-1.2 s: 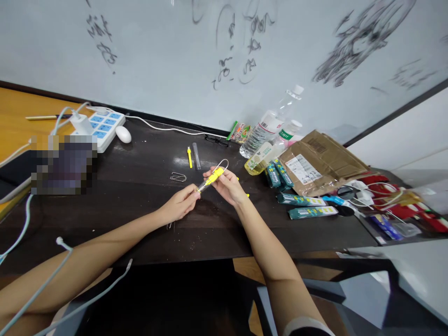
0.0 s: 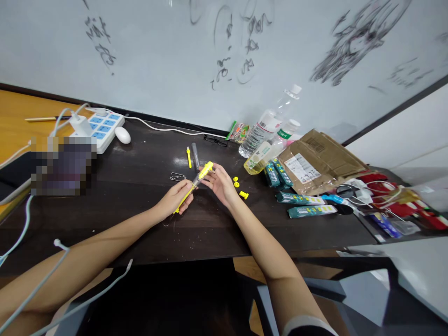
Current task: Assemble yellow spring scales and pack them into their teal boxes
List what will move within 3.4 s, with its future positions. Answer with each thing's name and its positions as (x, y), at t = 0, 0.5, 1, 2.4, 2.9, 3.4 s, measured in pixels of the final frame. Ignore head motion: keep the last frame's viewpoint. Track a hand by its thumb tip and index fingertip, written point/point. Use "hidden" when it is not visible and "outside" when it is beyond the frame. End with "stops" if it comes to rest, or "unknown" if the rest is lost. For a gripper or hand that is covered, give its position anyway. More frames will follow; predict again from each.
yellow spring scale: (195, 186) (165, 159) (164, 157) (126, 123) (114, 105) (165, 112)
small yellow plastic piece: hidden (192, 189) (227, 175) stops
small metal hook: (166, 224) hidden hidden hidden hidden (176, 209)
left hand: (193, 184)/(195, 189) (164, 162)/(168, 166) (163, 160)/(166, 164) (125, 131)/(131, 136) (106, 115)/(118, 122) (161, 120)/(162, 125)
right hand: (216, 169)/(212, 165) (193, 190)/(194, 199) (210, 175)/(206, 186) unknown

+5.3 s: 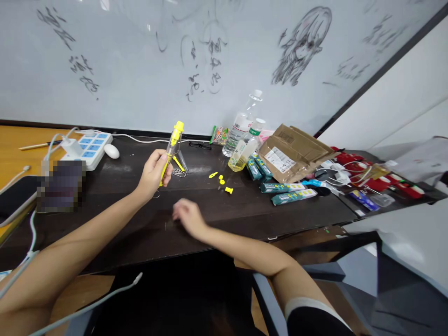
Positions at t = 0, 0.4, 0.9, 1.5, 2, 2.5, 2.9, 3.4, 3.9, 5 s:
yellow spring scale: (171, 151) (163, 162) (178, 182) (184, 186) (189, 184) (196, 182) (199, 180) (203, 179) (205, 182) (208, 182)
small metal hook: (157, 195) (157, 195) (157, 195) (157, 195) (163, 193) (169, 191) (174, 190) (177, 192) stops
left hand: (171, 155)/(171, 157) (161, 163)/(165, 167) (173, 185)/(174, 190) (177, 190)/(185, 195) (182, 197)/(184, 197) (181, 194)/(186, 194) (183, 200)/(184, 203) (184, 198)/(189, 203) (187, 208)/(180, 217) (188, 209)/(182, 217)
right hand: (152, 229)/(153, 233) (184, 171)/(179, 184) (196, 174)/(190, 170) (202, 169)/(199, 169) (206, 167)/(204, 168) (213, 162)/(209, 166) (216, 160)/(213, 165) (221, 158)/(217, 164) (222, 158)/(217, 164) (225, 158)/(220, 164)

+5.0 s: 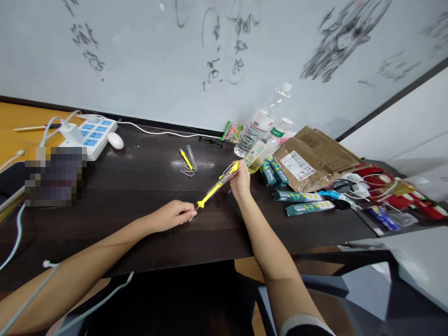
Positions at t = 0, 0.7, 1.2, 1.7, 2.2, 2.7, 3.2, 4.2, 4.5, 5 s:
yellow spring scale: (218, 185) (212, 184) (210, 184) (210, 186) (210, 183) (211, 184) (212, 182) (209, 179) (211, 174) (220, 172)
small metal hook: (195, 213) (191, 206) (189, 207) (191, 208) (184, 196) (195, 205) (194, 203) (192, 198) (191, 197) (195, 207)
left hand: (196, 215)/(188, 223) (193, 208)/(185, 217) (192, 211)/(185, 219) (193, 211)/(187, 221) (191, 200)/(188, 214) (192, 200)/(192, 207) (193, 201)/(192, 201) (193, 197)/(195, 200) (196, 201)/(193, 208) (197, 205)/(188, 219)
right hand: (241, 160)/(234, 165) (234, 162)/(227, 167) (233, 163)/(226, 167) (232, 164)/(226, 167) (233, 164)/(228, 167) (233, 164)/(229, 169) (237, 164)/(231, 169) (215, 171)/(212, 168) (216, 170)/(211, 171) (223, 166)/(220, 165)

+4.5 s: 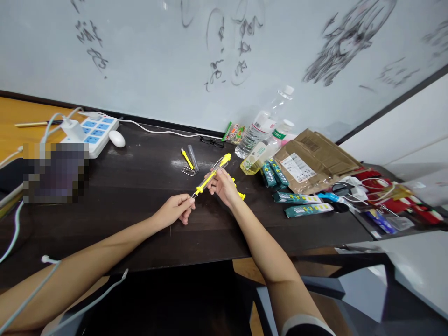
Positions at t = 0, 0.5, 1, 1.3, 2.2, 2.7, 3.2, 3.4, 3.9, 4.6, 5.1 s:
yellow spring scale: (212, 175) (221, 172) (221, 172) (221, 174) (213, 174) (210, 177) (201, 185) (202, 184) (198, 174) (204, 183) (196, 178)
long teal and white box: (309, 209) (309, 209) (309, 209) (309, 209) (309, 209) (309, 209) (309, 209) (309, 209) (309, 209) (312, 211) (322, 221)
small metal hook: (193, 197) (196, 207) (196, 206) (198, 207) (198, 208) hidden hidden hidden hidden hidden hidden
left hand: (197, 200)/(193, 208) (198, 205)/(189, 218) (198, 205)/(189, 217) (200, 207)/(189, 219) (200, 209)/(190, 221) (197, 203)/(196, 209) (195, 200)/(189, 206) (190, 193)/(187, 204) (186, 187)/(193, 191) (189, 192)/(199, 192) (187, 187)/(191, 190)
right hand: (217, 170)/(212, 171) (225, 166)/(221, 165) (222, 168)/(217, 164) (222, 167)/(217, 164) (218, 169)/(212, 164) (211, 175)/(207, 170) (199, 187)/(200, 180) (207, 179)/(203, 176) (234, 166)/(231, 166) (289, 204)/(297, 206) (317, 224)/(328, 221)

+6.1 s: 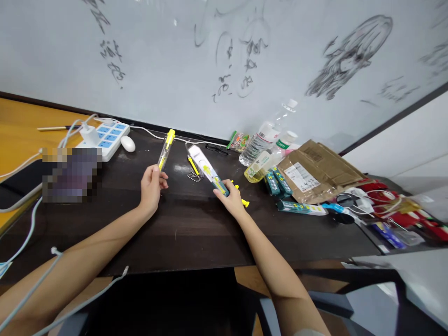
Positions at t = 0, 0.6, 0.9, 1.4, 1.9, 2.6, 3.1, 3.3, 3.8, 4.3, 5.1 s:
yellow spring scale: (165, 155) (189, 170) (194, 182) (194, 185) (195, 187) (197, 192) (199, 189) (198, 189) (196, 182) (185, 172) (184, 172)
long teal and white box: (209, 173) (223, 178) (218, 181) (220, 180) (220, 179) (226, 177) (227, 179) (227, 179) (221, 183) (218, 189) (215, 200)
left hand: (159, 167)/(163, 170) (187, 187)/(192, 186) (202, 216)/(198, 203) (199, 213)/(197, 204) (199, 213)/(197, 206) (199, 208)/(191, 211) (202, 211)/(197, 208) (202, 209)/(195, 207) (201, 209)/(191, 206) (189, 189)/(186, 195) (188, 186)/(187, 186)
right hand: (215, 189)/(220, 187) (222, 181)/(213, 181) (218, 184)/(210, 182) (217, 185)/(211, 182) (216, 187)/(211, 183) (216, 189)/(215, 185) (220, 186)/(218, 184) (220, 186)/(218, 185) (215, 190)/(211, 189) unknown

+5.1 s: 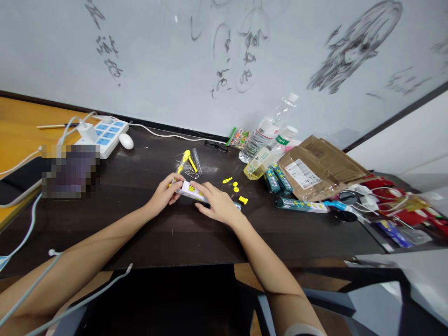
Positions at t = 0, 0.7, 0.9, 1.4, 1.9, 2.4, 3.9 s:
yellow spring scale: (180, 168) (183, 174) (176, 169) (183, 164) (187, 179) (177, 170) (191, 197)
long teal and white box: (208, 196) (218, 205) (219, 205) (223, 205) (230, 203) (236, 205) (223, 207)
left hand: (184, 182)/(184, 182) (191, 194)/(192, 183) (185, 190)/(186, 179) (178, 181)/(185, 179) (167, 173)/(169, 178) (156, 169)/(160, 171) (190, 192)/(188, 190)
right hand: (199, 204)/(191, 183) (184, 195)/(189, 182) (188, 199)/(192, 184) (195, 202)/(197, 190) (202, 196)/(206, 183) (206, 193)/(212, 180) (191, 207)/(192, 184)

